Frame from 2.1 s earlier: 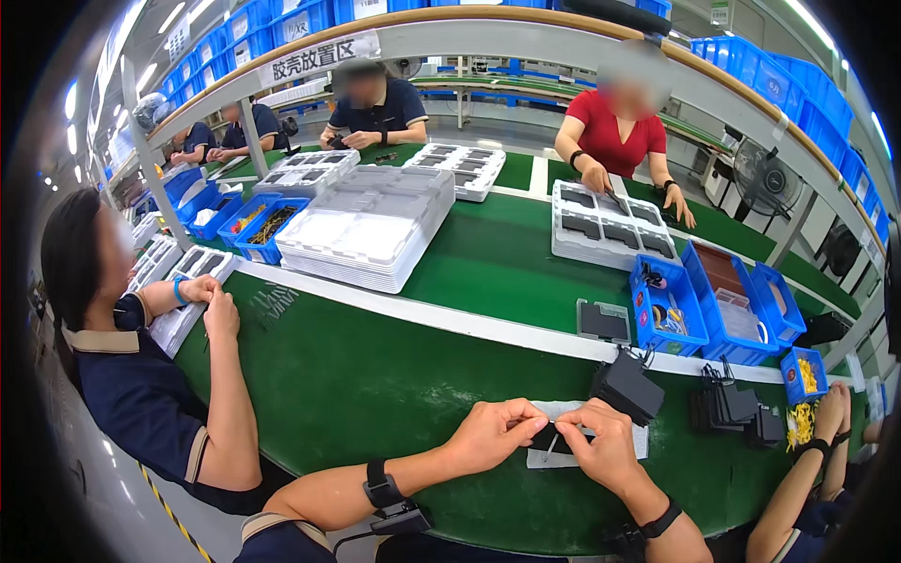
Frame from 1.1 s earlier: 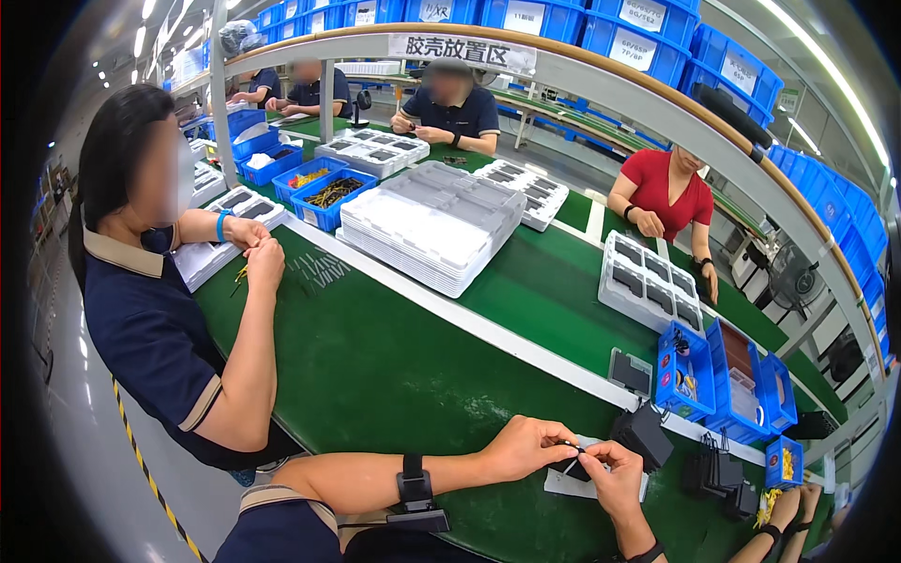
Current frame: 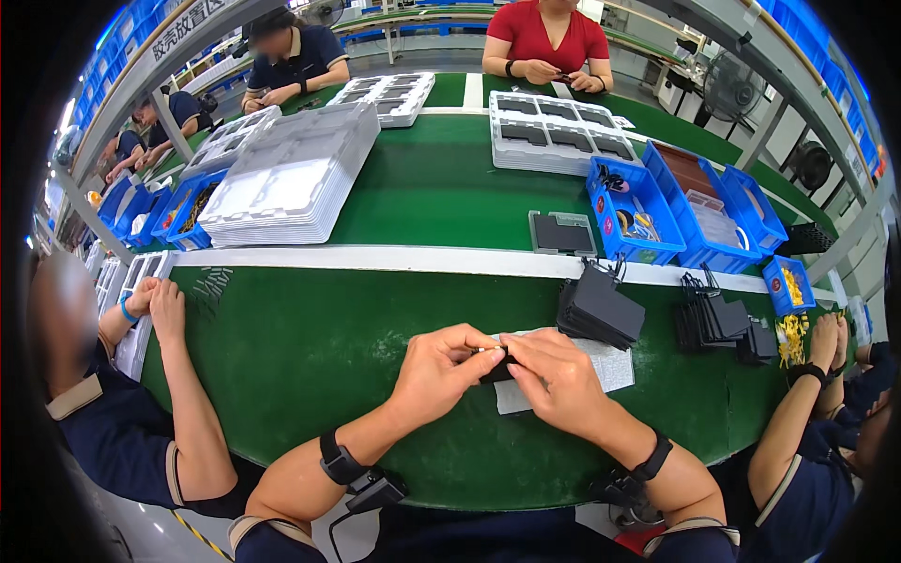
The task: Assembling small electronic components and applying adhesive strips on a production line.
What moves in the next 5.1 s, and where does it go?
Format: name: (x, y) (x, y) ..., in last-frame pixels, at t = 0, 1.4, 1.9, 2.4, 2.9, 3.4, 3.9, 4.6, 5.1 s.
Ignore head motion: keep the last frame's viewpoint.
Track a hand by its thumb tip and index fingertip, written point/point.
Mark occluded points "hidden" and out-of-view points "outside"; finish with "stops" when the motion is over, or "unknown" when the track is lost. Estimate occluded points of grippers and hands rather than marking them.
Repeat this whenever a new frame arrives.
black L-shaped flat component: (500, 367) (494, 361) (491, 350) (404, 325) stops
black L-shaped flat component: (608, 304) (608, 304) (608, 304) (600, 298) (493, 368) (519, 374) (517, 375) (509, 371) (515, 375)
left hand: (498, 353)/(497, 351) (496, 360)/(493, 354) (473, 336)/(469, 307) (411, 285)/(409, 281) (488, 336)/(489, 319) (507, 362)/(505, 351) (503, 363)/(501, 352) (491, 338)/(501, 342) (502, 357)/(505, 359)
right hand: (516, 366)/(510, 340) (525, 359)/(530, 353) (560, 331)/(577, 321) (603, 331)/(620, 304) (520, 386)/(517, 369) (535, 344)/(548, 315) (531, 352)/(542, 319) (543, 354)/(527, 352) (528, 363)/(526, 360)

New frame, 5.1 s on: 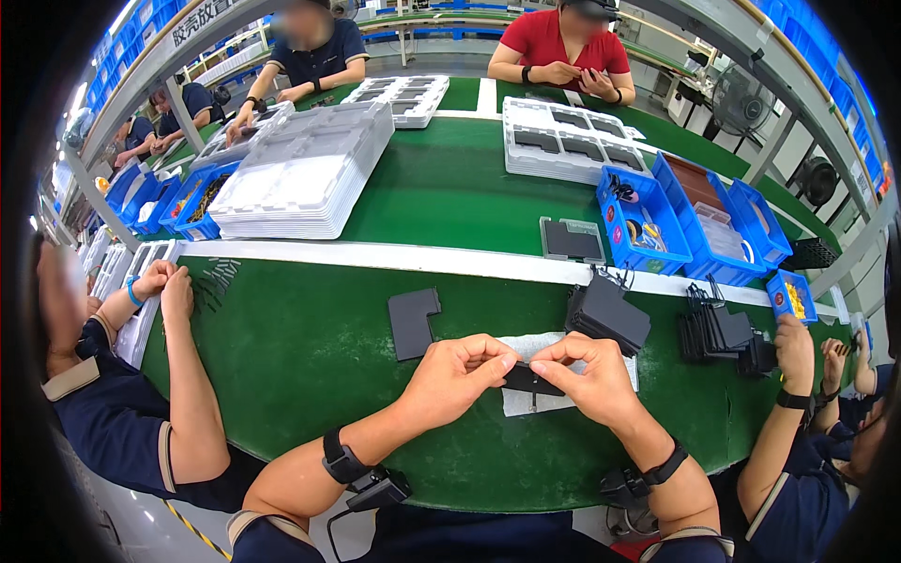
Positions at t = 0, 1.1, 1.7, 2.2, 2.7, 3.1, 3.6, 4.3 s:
left hand: (511, 360)/(513, 362) (508, 342)/(511, 349) (519, 360)/(517, 341) (519, 362)/(512, 339) (516, 360)/(516, 348) (521, 361)/(523, 360) (526, 361)/(525, 359) (519, 358)/(519, 356)

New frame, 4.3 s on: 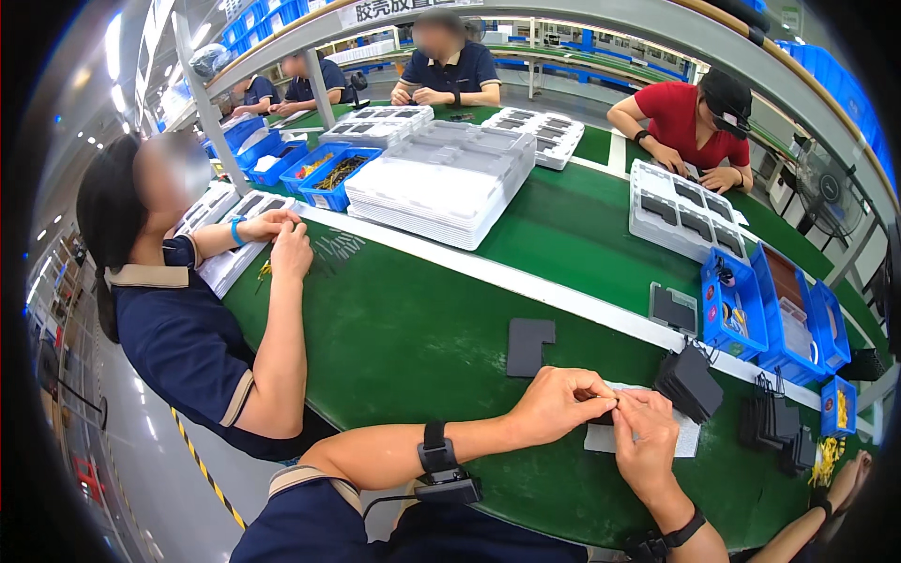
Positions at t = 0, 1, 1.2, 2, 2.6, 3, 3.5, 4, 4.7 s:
black L-shaped flat component: (602, 412) (608, 405) (611, 406) (608, 405) (547, 351) (527, 347) (530, 362) (524, 345) (524, 345)
left hand: (609, 400)/(608, 399) (596, 408)/(593, 399) (599, 412)/(599, 402) (599, 405)/(595, 401) (555, 310)/(553, 311) (535, 327)/(529, 296) (502, 370)/(574, 329) (602, 409)/(634, 374) (524, 310)/(530, 283)
right hand: (618, 411)/(618, 394) (620, 407)/(625, 395) (614, 410)/(619, 397) (621, 409)/(627, 407) (652, 397)/(662, 378) (664, 390)/(671, 382) (689, 400)/(707, 378) (695, 403)/(710, 371) (684, 413)/(701, 331)

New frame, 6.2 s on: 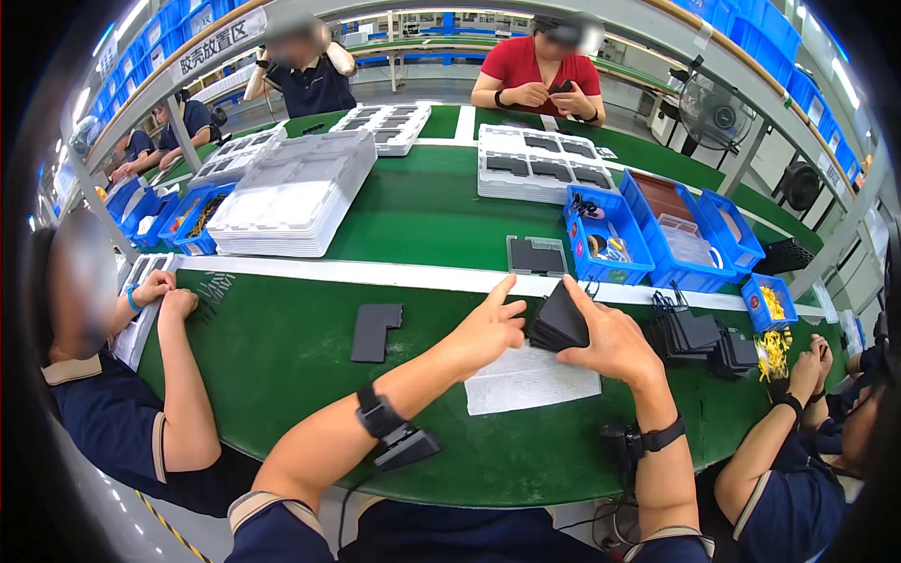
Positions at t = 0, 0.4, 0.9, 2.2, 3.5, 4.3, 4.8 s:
black L-shaped flat component: (565, 315) (567, 316) (468, 360) (475, 366) (474, 370) (470, 366) (465, 362)
left hand: (517, 343)/(508, 279) (466, 361)/(479, 321) (461, 348)/(463, 336) (456, 344)/(466, 343) (472, 362)/(474, 360) (470, 358)/(472, 354) (466, 354)/(464, 349)
right hand: (568, 360)/(569, 278) (578, 345)/(585, 303) (497, 372)/(499, 356) (506, 359)/(496, 352) (488, 367)/(495, 360) (485, 367)/(480, 351) (493, 369)/(492, 349)

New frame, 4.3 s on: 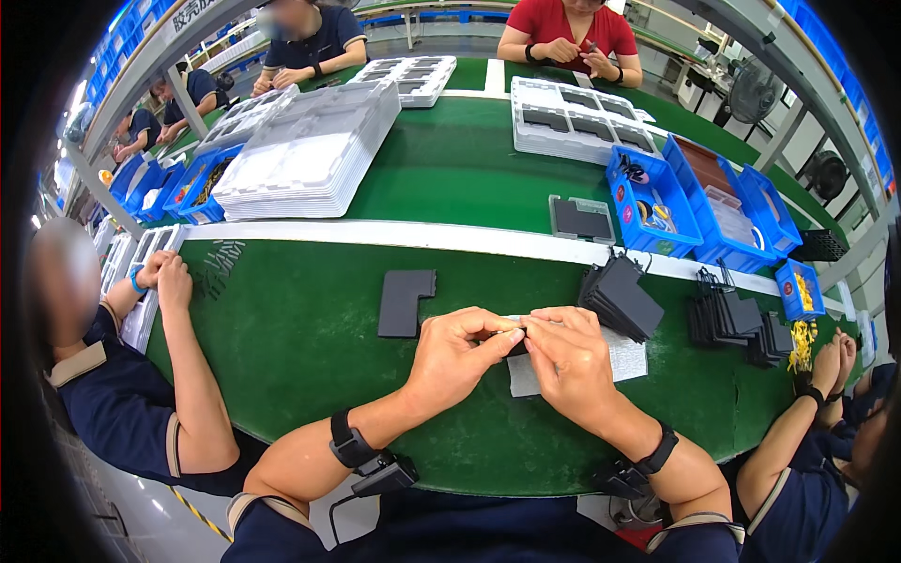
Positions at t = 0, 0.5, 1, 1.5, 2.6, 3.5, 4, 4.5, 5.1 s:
black L-shaped flat component: (517, 342) (510, 337) (514, 336) (514, 337) (404, 294) (428, 301) (415, 296) stops
black L-shaped flat component: (626, 296) (626, 296) (626, 296) (626, 296) (626, 296) (611, 290) (615, 286) (514, 339) (543, 354)
left hand: (514, 332)/(515, 326) (510, 328)/(506, 321) (521, 343)/(519, 332) (515, 333)/(507, 331) (425, 259)/(418, 249) (411, 340)/(454, 256) (512, 340)/(521, 310) (510, 321)/(509, 306) (524, 345)/(518, 333)
right hand: (530, 342)/(525, 325) (537, 344)/(538, 322) (533, 341)/(535, 324) (544, 336)/(548, 330) (588, 299)/(596, 286) (613, 318)/(624, 283) (617, 317)/(637, 290) (530, 367)/(533, 351) (556, 320)/(567, 291)

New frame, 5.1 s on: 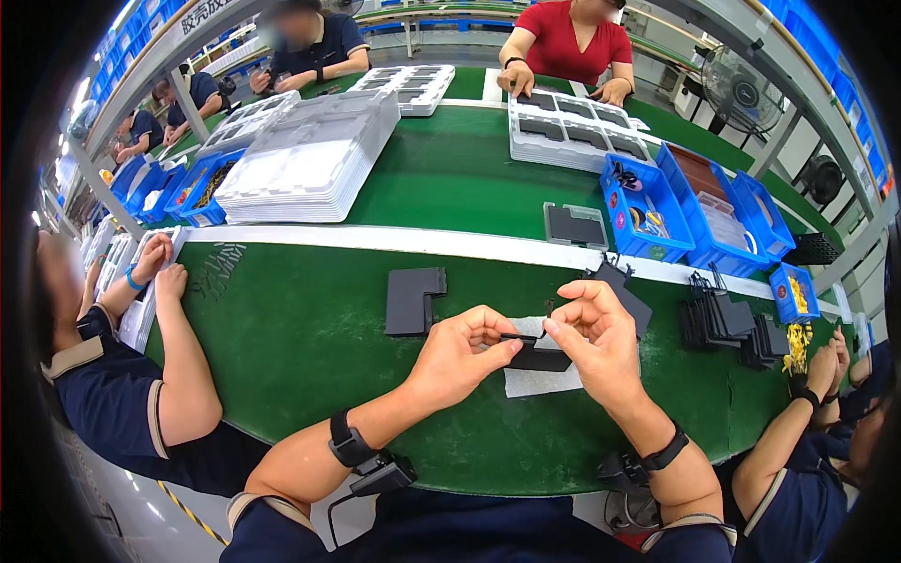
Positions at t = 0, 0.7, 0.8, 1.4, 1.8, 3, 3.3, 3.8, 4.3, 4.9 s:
black L-shaped flat component: (536, 355) (523, 349) (523, 349) (528, 356) (523, 353) (511, 348) (508, 348) (512, 341) stops
left hand: (518, 347)/(513, 336) (505, 332)/(507, 328) (500, 329)/(504, 326) (511, 334)/(514, 336) (510, 337)/(512, 336) (513, 335)/(512, 333) (510, 336)/(508, 332) (505, 346)/(504, 324) stops
right hand: (550, 322)/(560, 293) (535, 338)/(535, 323) (543, 337)/(537, 328) (538, 342)/(540, 337) (538, 341)/(542, 337) (524, 341)/(525, 327) (523, 348)/(520, 324) (539, 335)/(542, 321) (538, 343)/(541, 330) (540, 345)/(547, 336)

